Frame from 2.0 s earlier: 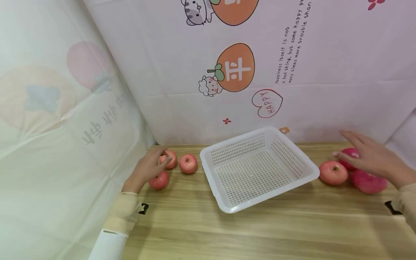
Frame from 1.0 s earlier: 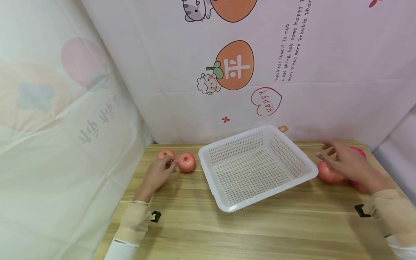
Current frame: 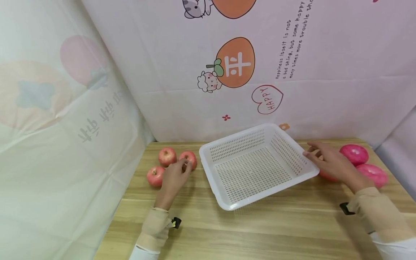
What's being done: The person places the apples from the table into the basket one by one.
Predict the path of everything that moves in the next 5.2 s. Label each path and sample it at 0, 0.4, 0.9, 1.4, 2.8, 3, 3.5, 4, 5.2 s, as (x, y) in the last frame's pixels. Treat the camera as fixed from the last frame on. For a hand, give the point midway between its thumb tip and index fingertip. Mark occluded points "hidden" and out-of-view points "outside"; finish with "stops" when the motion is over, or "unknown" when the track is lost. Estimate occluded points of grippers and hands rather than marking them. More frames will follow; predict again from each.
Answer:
left hand: (194, 164) (200, 167) (207, 166) (212, 169) (209, 162) (209, 162) (208, 158) (209, 154) (212, 153)
right hand: (309, 149) (304, 150) (304, 149) (302, 149) (299, 149) (300, 149) (301, 152) (302, 154) (304, 156)

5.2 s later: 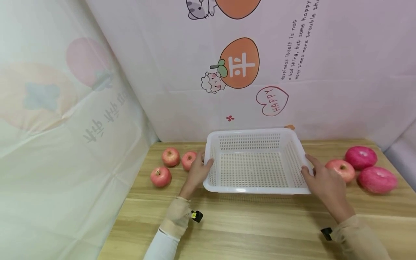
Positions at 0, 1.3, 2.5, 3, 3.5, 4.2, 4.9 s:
right hand: (310, 160) (315, 157) (334, 155) (335, 160) (332, 165) stops

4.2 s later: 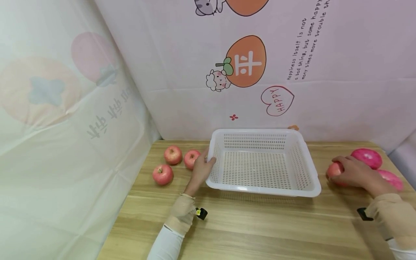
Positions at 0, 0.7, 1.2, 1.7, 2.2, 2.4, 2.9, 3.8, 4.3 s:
red apple: (339, 173) (339, 173) (340, 171) (339, 166) (337, 160) (335, 157) (330, 150) (315, 142) (308, 140)
right hand: (337, 169) (337, 169) (339, 166) (338, 162) (336, 156) (335, 154) (328, 147) (313, 140) (307, 138)

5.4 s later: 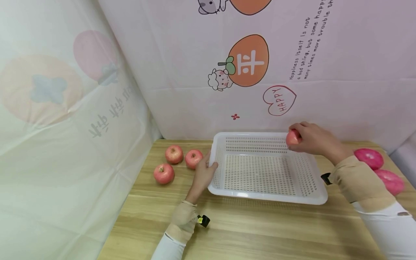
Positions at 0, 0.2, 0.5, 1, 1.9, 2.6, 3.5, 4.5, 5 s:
red apple: (295, 139) (293, 139) (287, 140) (277, 143) (262, 148) (254, 151) (249, 153) (240, 157) (237, 157)
left hand: (219, 155) (219, 156) (220, 157) (219, 157) (219, 157) (221, 163) stops
right hand: (293, 139) (291, 138) (286, 139) (276, 142) (261, 148) (253, 151) (247, 153) (238, 156) (235, 157)

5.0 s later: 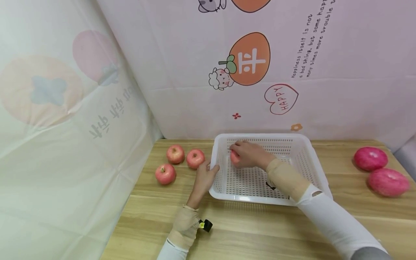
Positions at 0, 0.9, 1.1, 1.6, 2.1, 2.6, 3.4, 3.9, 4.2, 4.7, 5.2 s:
right hand: (236, 157) (234, 159) (233, 159) (233, 160) (233, 160) (233, 159) (241, 155) (247, 155) (252, 154) (260, 153) (267, 153)

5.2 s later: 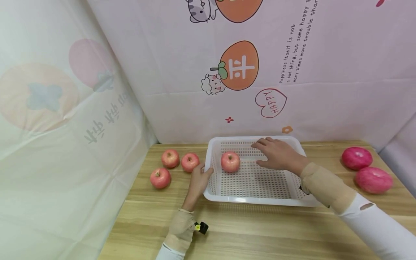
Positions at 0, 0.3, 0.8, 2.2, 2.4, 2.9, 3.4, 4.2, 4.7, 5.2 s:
right hand: (259, 155) (262, 155) (269, 156) (290, 156) (292, 156) (301, 156) (313, 155) (335, 156) (349, 160) (359, 160)

